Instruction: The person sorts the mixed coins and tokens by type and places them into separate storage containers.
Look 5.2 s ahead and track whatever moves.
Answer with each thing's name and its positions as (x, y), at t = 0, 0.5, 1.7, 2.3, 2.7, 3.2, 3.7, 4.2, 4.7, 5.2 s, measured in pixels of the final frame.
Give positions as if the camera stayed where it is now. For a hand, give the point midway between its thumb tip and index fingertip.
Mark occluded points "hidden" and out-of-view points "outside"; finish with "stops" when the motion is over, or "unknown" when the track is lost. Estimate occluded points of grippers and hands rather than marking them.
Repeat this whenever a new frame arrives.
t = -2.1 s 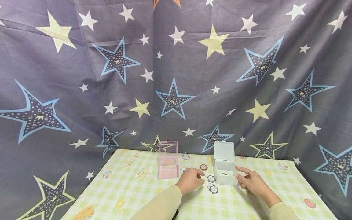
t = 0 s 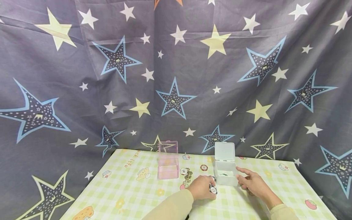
black and white poker chip: (213, 189) (212, 187) (213, 168) (214, 170) (216, 172) (216, 172) hidden hidden hidden hidden
left hand: (210, 191) (208, 189) (211, 168) (211, 169) (212, 171) (213, 171) (213, 171) (209, 170) (194, 168) (208, 178)

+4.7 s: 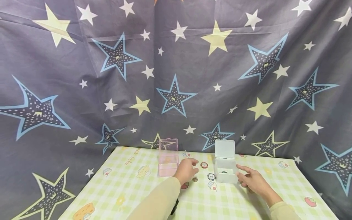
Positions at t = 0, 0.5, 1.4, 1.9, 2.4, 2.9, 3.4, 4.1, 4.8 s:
left hand: (195, 166) (208, 175) (206, 180) (207, 179) (207, 179) (208, 178) (209, 177) (206, 175) (208, 169)

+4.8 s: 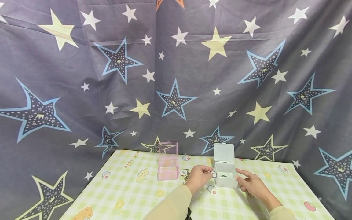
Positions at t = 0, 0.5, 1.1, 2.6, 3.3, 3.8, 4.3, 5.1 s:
left hand: (208, 172) (209, 169) (213, 172) (214, 173) (203, 187) (180, 191) (175, 188) (182, 176)

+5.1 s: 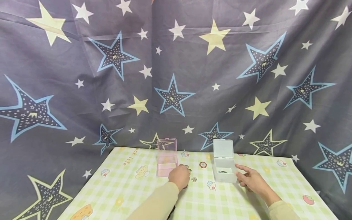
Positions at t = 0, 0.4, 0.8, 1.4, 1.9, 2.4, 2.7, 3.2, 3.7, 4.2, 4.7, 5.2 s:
white poker chip: hidden hidden hidden (186, 171) (190, 173) (193, 172) (194, 172) (199, 173) (214, 167) (216, 168) (217, 169) hidden
left hand: (182, 173) (180, 169) (181, 170) (183, 171) (182, 172) (190, 171) (190, 172) (194, 168) (207, 165) (210, 167) stops

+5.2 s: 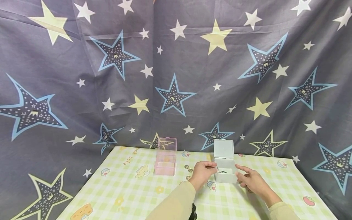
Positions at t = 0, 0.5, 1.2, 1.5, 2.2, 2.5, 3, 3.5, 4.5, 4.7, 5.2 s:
red and white poker chip: (203, 165) (203, 165) (203, 165) (204, 165) (205, 167) (204, 171) (206, 171) (209, 168) (217, 168) (218, 169) hidden
left hand: (212, 167) (213, 168) (202, 166) (200, 166) (201, 166) (200, 171) (202, 171) (203, 166) (211, 166) stops

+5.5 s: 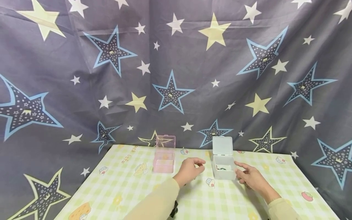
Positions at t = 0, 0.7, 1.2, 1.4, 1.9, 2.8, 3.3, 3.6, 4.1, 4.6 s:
left hand: (200, 164) (153, 163) (145, 166) (147, 164) (151, 159) stops
right hand: (230, 165) (230, 165) (233, 163) (235, 158) (215, 147) (190, 168) (191, 174) stops

